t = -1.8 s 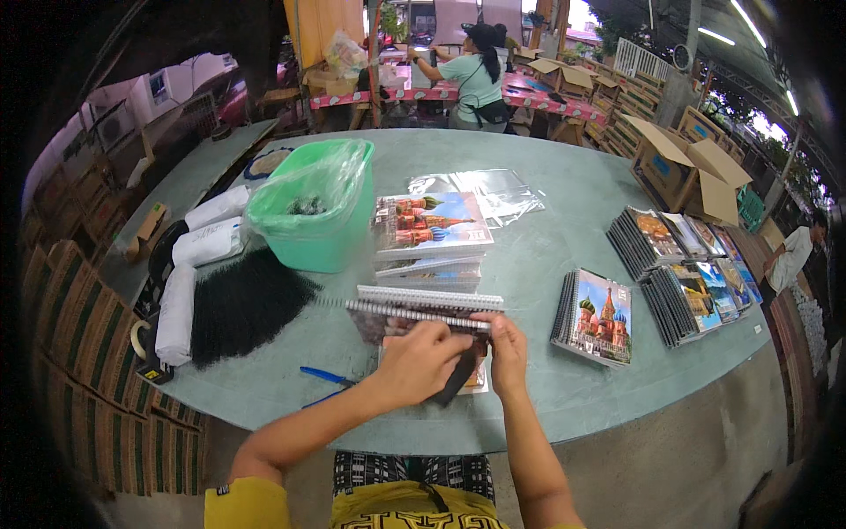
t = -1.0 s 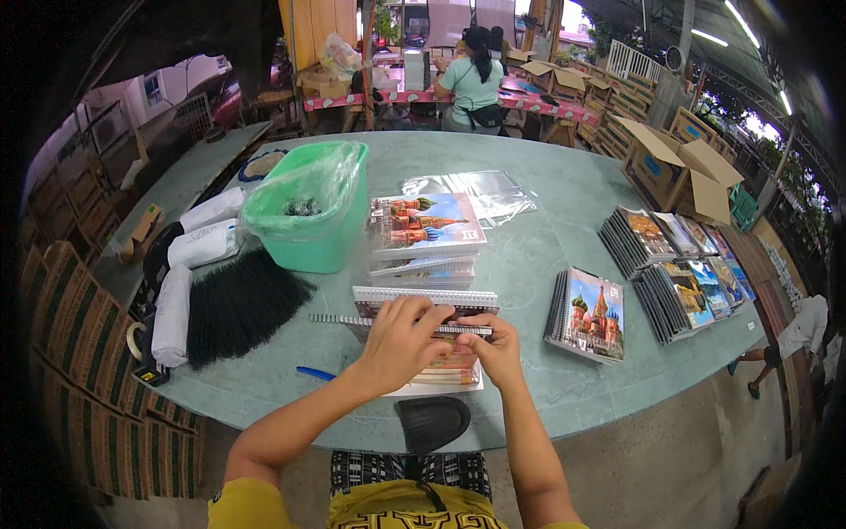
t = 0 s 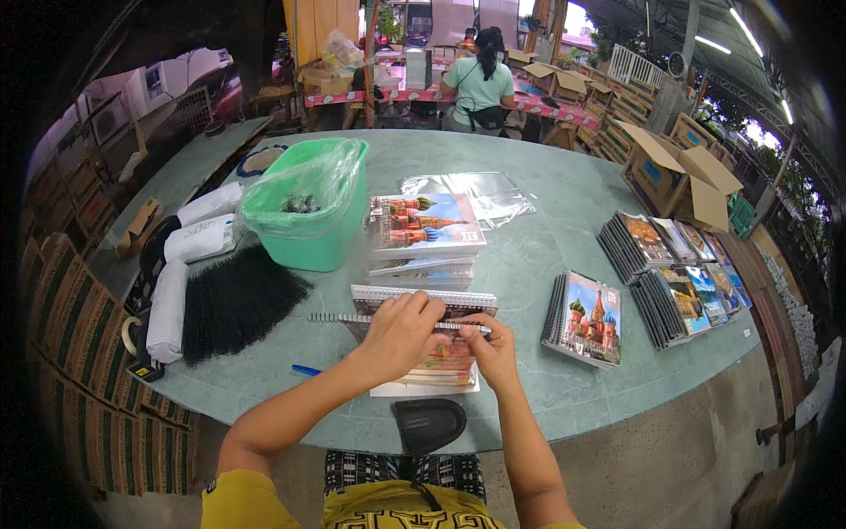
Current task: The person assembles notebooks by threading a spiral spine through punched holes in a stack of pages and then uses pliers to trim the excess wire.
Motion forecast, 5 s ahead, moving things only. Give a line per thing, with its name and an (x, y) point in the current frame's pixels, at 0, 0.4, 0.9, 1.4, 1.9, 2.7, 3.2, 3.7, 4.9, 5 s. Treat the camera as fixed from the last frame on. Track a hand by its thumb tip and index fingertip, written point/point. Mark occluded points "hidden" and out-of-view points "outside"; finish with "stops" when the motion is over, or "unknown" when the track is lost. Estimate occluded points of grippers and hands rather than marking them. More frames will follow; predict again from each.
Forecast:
blue-handled pliers: (309, 372) (309, 372) (309, 372) (325, 389) (311, 350) (316, 339) (318, 333) (278, 188) (295, 345) (296, 344)
notebook with cathedral cover: (420, 336) (420, 336) (408, 331) (411, 333) (404, 337) (398, 341) (396, 341) (409, 348) (594, 326) (596, 324)
black spiral coil: (400, 323) (403, 323) (410, 321) (401, 322) (411, 315) (416, 322) (413, 320) (418, 338) (561, 316) (563, 314)
left hand: (440, 338)/(434, 320) (444, 343)/(439, 321) (485, 347)/(484, 335) (318, 406)/(326, 373) (338, 369)/(338, 348) (349, 350)/(357, 349) (334, 346)/(328, 338) (303, 197)/(293, 198) (299, 355)/(284, 337) (300, 354)/(285, 336)
right hand: (458, 332)/(456, 319) (469, 330)/(466, 320) (476, 345)/(471, 335) (464, 339)/(463, 317) (365, 316)/(362, 296) (360, 318)/(371, 307) (361, 313)/(371, 305) (354, 341)/(358, 328) (599, 353)/(608, 335) (584, 358)/(592, 336)

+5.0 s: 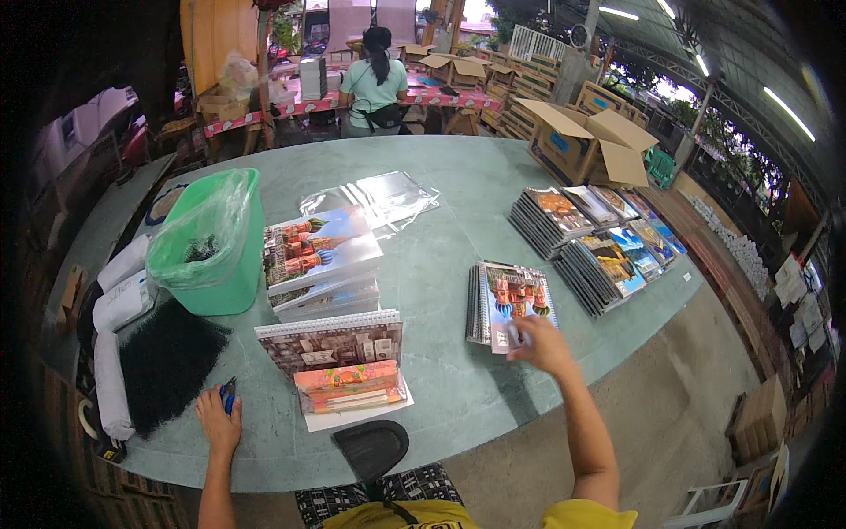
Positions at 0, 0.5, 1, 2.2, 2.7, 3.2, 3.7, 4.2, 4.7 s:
notebook with cathedral cover: (520, 309) (498, 313) hidden hidden hidden hidden hidden hidden hidden
left hand: (236, 402)/(218, 387) (218, 434)/(199, 424) (218, 435)/(204, 435) (209, 416)/(202, 419) stops
right hand: (516, 344)/(519, 320) (434, 328)/(433, 316) (248, 425)/(236, 416) unknown

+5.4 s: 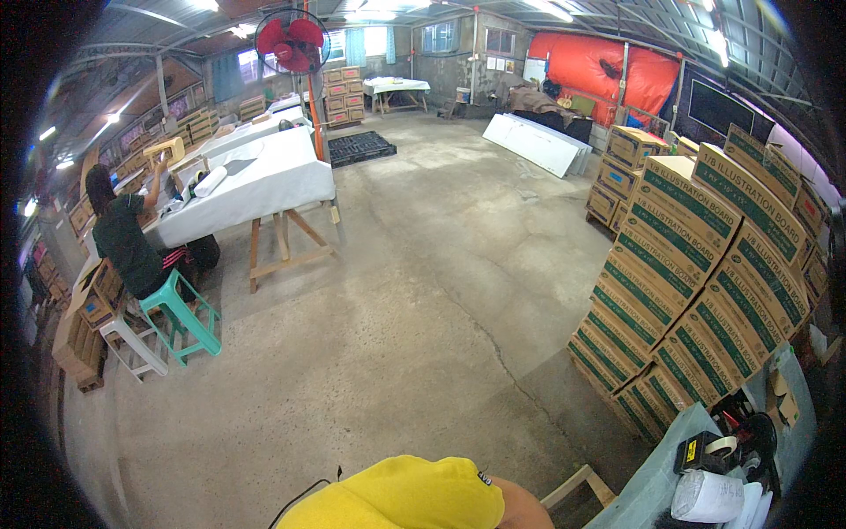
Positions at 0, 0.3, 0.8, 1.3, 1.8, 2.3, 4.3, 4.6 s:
left hand: outside outside outside outside outside outside (669, 519)/(685, 507) (671, 503)/(685, 491)

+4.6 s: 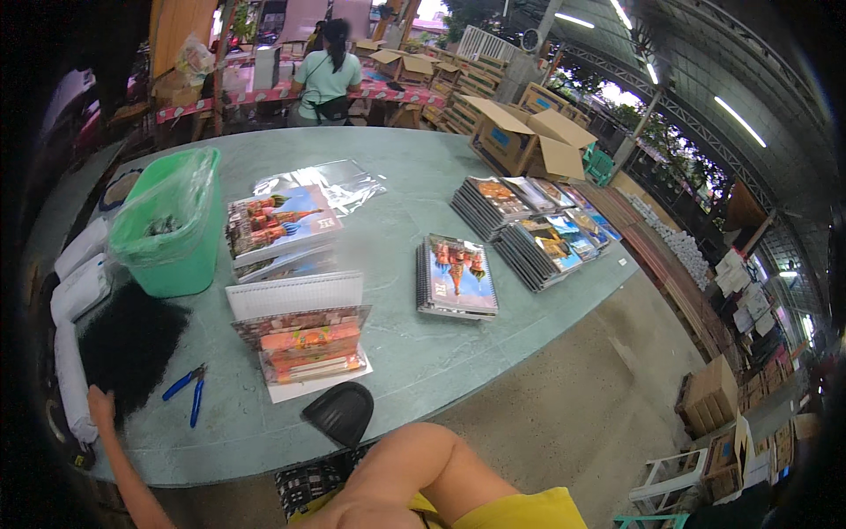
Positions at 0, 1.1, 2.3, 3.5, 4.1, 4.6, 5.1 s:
blue-handled pliers: (190, 390) (190, 390) (190, 390) (190, 390) (190, 390) (199, 391) (224, 346)
notebook with cathedral cover: (299, 311) (330, 347) (337, 316) (329, 318) stops
black spiral coil: hidden hidden hidden (225, 324) (222, 330) (205, 340) (199, 338)
left hand: (107, 394)/(94, 389) (98, 403)/(91, 401) (231, 346)/(220, 327) (218, 336)/(212, 326) (220, 341)/(212, 331) (212, 415)/(196, 377) (223, 375)/(213, 341)

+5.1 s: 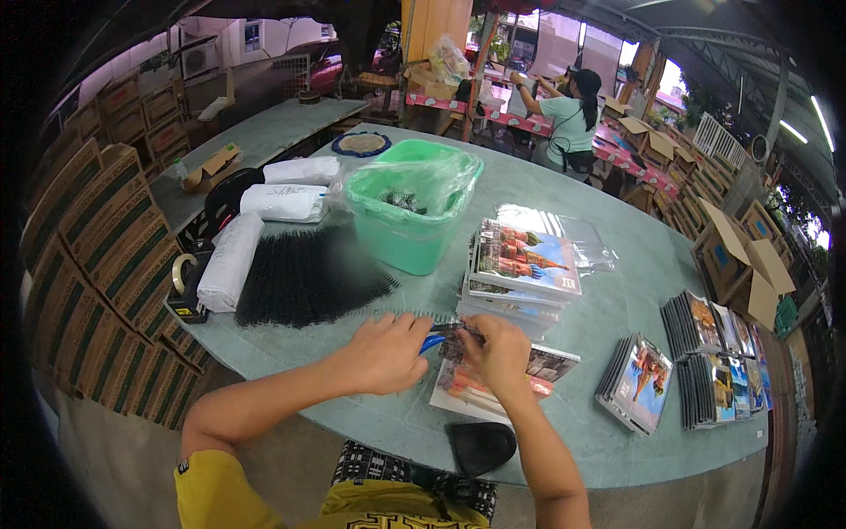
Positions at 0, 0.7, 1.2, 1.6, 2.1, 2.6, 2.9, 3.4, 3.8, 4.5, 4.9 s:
blue-handled pliers: (434, 339) (389, 367) (382, 359) stops
black rubber pad: (481, 447) (481, 447) (440, 318) (459, 387) (460, 375) (449, 398) (464, 380) (437, 430) (460, 401) (506, 344) (483, 408)
black spiral coil: (410, 317) (412, 316) (419, 321) (425, 325) (417, 335) (429, 317) (446, 316) (428, 328) (451, 321) (429, 317) (466, 329)
left hand: (415, 360)/(423, 328) (425, 403)/(417, 381) (462, 364)/(474, 338) (451, 366)/(468, 351) (451, 361)/(463, 338) (451, 369)/(461, 350) (458, 350)/(472, 333) (446, 414)/(459, 399) (459, 378)/(475, 365) (481, 335)/(493, 313) (480, 387)/(497, 377)
right hand: (461, 333)/(469, 326) (459, 318)/(471, 312) (515, 344)/(521, 333) (510, 354)/(509, 344) (499, 358)/(503, 347) (513, 363)/(519, 334) (534, 363)/(536, 354) (483, 350)/(487, 338) (522, 360)/(525, 350) (527, 366)/(527, 351) (540, 364)/(542, 357)

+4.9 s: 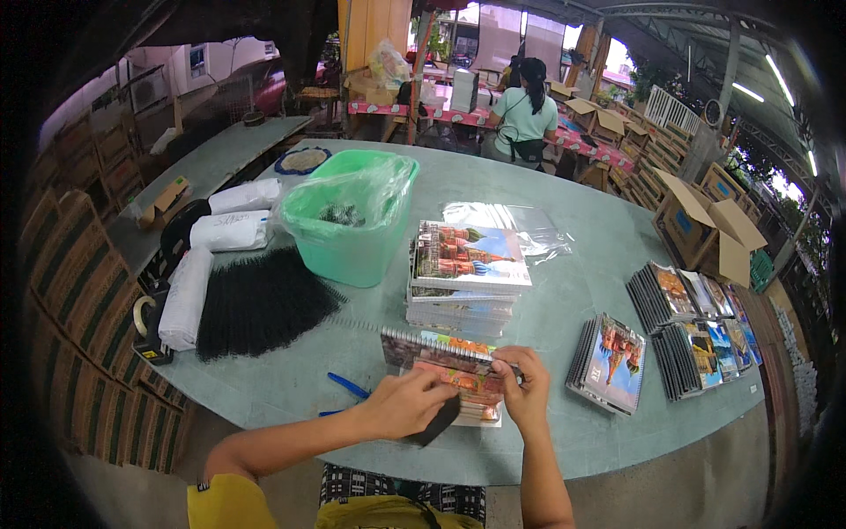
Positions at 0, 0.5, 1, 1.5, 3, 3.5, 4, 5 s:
black rubber pad: (438, 417) (435, 445) (421, 439) (430, 448) (468, 373) (492, 385) (445, 454) (445, 454)
black spiral coil: (412, 337) (397, 338) (404, 344) (409, 334) (417, 338) (433, 333) (435, 343) (435, 344)
left hand: (435, 394)/(450, 382) (443, 426)/(445, 407) (455, 365)/(459, 347) (447, 429)/(445, 410) (454, 380)/(471, 363) (475, 389)/(487, 368) (466, 364)/(466, 349) (512, 380)/(515, 364)
right hand: (495, 362)/(496, 356) (482, 362)/(482, 348) (471, 362)/(473, 349) (468, 355)/(473, 339) (498, 359)/(494, 353) (520, 357)/(498, 346) (493, 361)/(488, 348) (507, 372)/(508, 367)

